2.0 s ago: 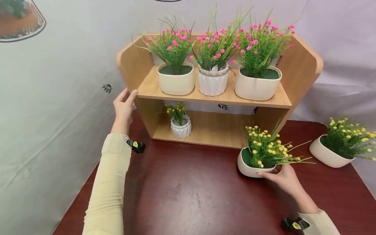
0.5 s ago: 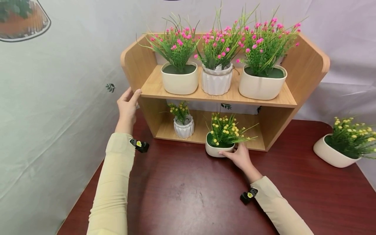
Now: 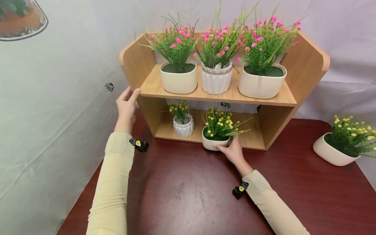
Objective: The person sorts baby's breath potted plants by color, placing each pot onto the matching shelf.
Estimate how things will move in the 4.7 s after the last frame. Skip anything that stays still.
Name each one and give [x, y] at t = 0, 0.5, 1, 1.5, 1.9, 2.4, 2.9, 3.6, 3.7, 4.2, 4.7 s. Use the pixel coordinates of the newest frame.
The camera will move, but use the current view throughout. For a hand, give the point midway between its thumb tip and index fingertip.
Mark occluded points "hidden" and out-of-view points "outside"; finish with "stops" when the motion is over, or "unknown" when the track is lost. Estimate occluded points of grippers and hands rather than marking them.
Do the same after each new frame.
small oval cream pot with yellow flowers: [217, 133] [216, 131] [213, 127] [210, 125] stops
right hand: [220, 137] [219, 137] [217, 136] [215, 132] [214, 131] [215, 132] [231, 137] [267, 141] [274, 142] [300, 149] [324, 156]

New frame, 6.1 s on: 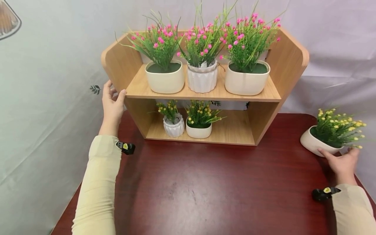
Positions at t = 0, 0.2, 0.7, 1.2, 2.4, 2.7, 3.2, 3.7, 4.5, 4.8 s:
large oval cream pot with yellow flowers: [327, 136] [326, 136] [326, 136] [325, 138] [309, 141] [300, 144] [289, 148] [281, 149] [263, 146] [253, 141]
right hand: [338, 146] [335, 143] [333, 145] [328, 147] [314, 153] [306, 154] [296, 159] [286, 160] [268, 156] [259, 150]

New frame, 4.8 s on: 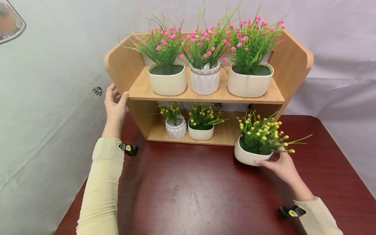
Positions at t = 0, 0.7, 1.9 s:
large oval cream pot with yellow flowers: [256, 144] [245, 136] [238, 129]
right hand: [262, 153] [250, 144] [242, 139]

